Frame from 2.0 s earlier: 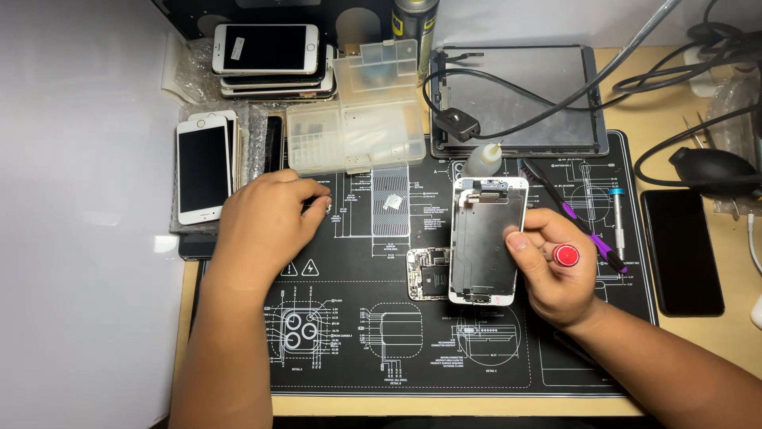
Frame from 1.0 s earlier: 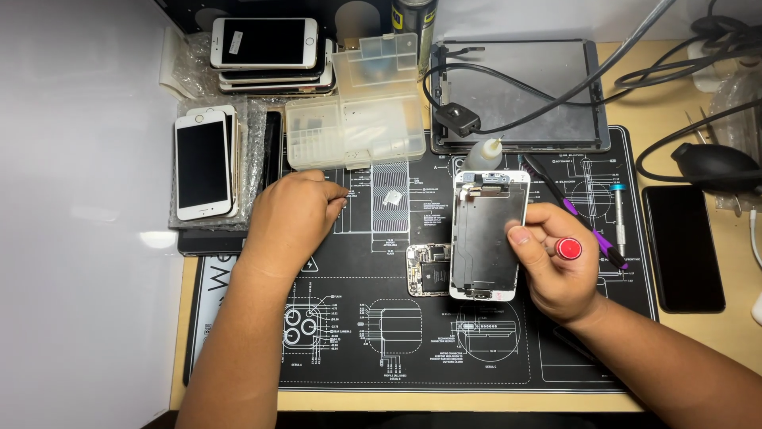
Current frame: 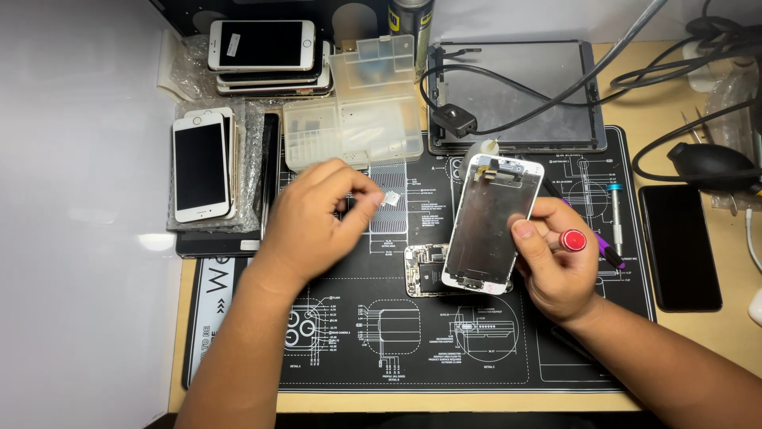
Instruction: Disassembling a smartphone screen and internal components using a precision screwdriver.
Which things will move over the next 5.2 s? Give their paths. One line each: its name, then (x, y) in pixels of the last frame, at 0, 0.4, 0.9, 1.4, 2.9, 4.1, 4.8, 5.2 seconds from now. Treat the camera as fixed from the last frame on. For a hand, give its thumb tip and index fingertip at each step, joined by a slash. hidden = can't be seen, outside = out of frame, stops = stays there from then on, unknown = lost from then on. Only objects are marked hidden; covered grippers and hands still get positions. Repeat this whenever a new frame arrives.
white phone screen assembly: (492, 224) (503, 224) (503, 225) (501, 211) (522, 196) (509, 202) (475, 267) (483, 283)
red-capped precision screwdriver: (567, 241) (571, 255) (573, 257) (565, 241) (586, 232) (555, 233) (527, 210) (519, 221)
metal screen backplate: (489, 231) (500, 231) (500, 231) (499, 217) (518, 202) (503, 203) (473, 265) (480, 281)
left hand: (379, 193)/(377, 192) (472, 278)/(478, 249) (471, 272)/(479, 247) (458, 256)/(468, 226) (343, 205)/(337, 204) (441, 213)/(440, 209) (433, 236)/(439, 230) (445, 241)/(450, 220)
right hand: (522, 223)/(512, 216) (529, 224)/(525, 216) (530, 229)/(525, 216) (523, 215)/(522, 204) (544, 206)/(545, 195) (507, 223)/(527, 200) (502, 228)/(471, 218) (478, 249)/(466, 237)

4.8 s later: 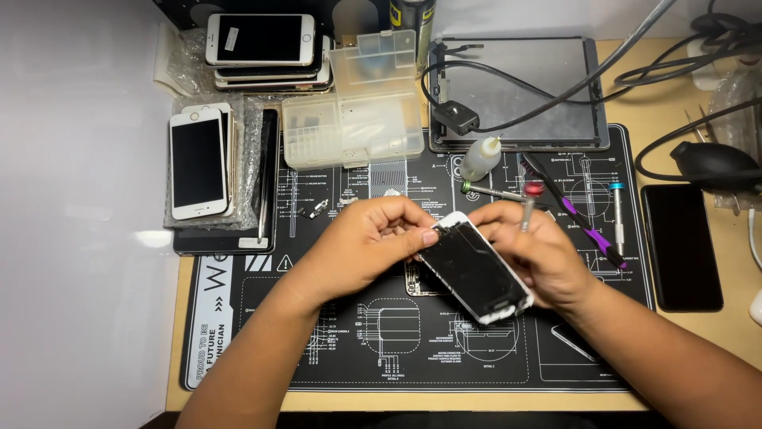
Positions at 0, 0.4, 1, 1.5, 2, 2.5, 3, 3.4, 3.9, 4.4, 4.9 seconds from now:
white phone screen assembly: (475, 267) (482, 283) (482, 274) (486, 264) (484, 266) (474, 260) (464, 251) (465, 252) (464, 249) (461, 243) (459, 242)
red-capped precision screwdriver: (527, 210) (520, 220) (524, 212) (534, 205) (532, 207) (534, 210) (528, 217) (528, 217) (527, 220) (528, 228) (524, 239)
metal screen backplate: (473, 265) (480, 281) (481, 271) (484, 263) (482, 264) (473, 259) (463, 250) (463, 251) (464, 249) (461, 245) (458, 245)
small home button: hidden (461, 230) (459, 222) (336, 209) (338, 210) (341, 210) (341, 210) (341, 210) (341, 210) (341, 210) hidden
left hand: (432, 235)/(439, 229) (445, 240)/(450, 219) (445, 225)/(448, 221) (332, 207)/(333, 212) (373, 201)/(373, 186) (462, 245)/(461, 226) (443, 233)/(444, 224) (451, 243)/(446, 223) (446, 230)/(444, 221) (447, 223)/(439, 205) (441, 218)/(438, 208)
right hand: (503, 228)/(471, 216) (478, 248)/(466, 236) (482, 238)/(466, 227) (487, 227)/(473, 218) (484, 229)/(481, 221) (489, 228)/(491, 221) (478, 233)/(477, 228) (476, 230)/(474, 224) (481, 228)/(471, 223) (481, 232)/(472, 225) (480, 236)/(469, 230)

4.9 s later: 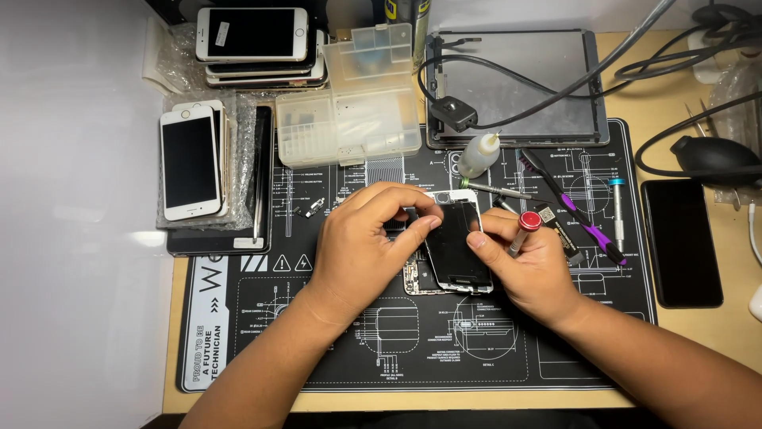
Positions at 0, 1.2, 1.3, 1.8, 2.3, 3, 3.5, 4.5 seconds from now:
red-capped precision screwdriver: (522, 236) (515, 234) (514, 234) (513, 233) (507, 231) (509, 220) stops
metal screen backplate: (455, 243) (452, 244) (452, 244) (449, 245) (446, 247) (444, 246) (437, 247) (284, 113)
left hand: (437, 217)/(433, 207) (429, 218)/(426, 208) (429, 217)/(426, 208) (425, 213)/(430, 207) (423, 217)/(424, 209) (417, 214)/(413, 210) (413, 214)/(415, 205) (311, 150)/(279, 125)

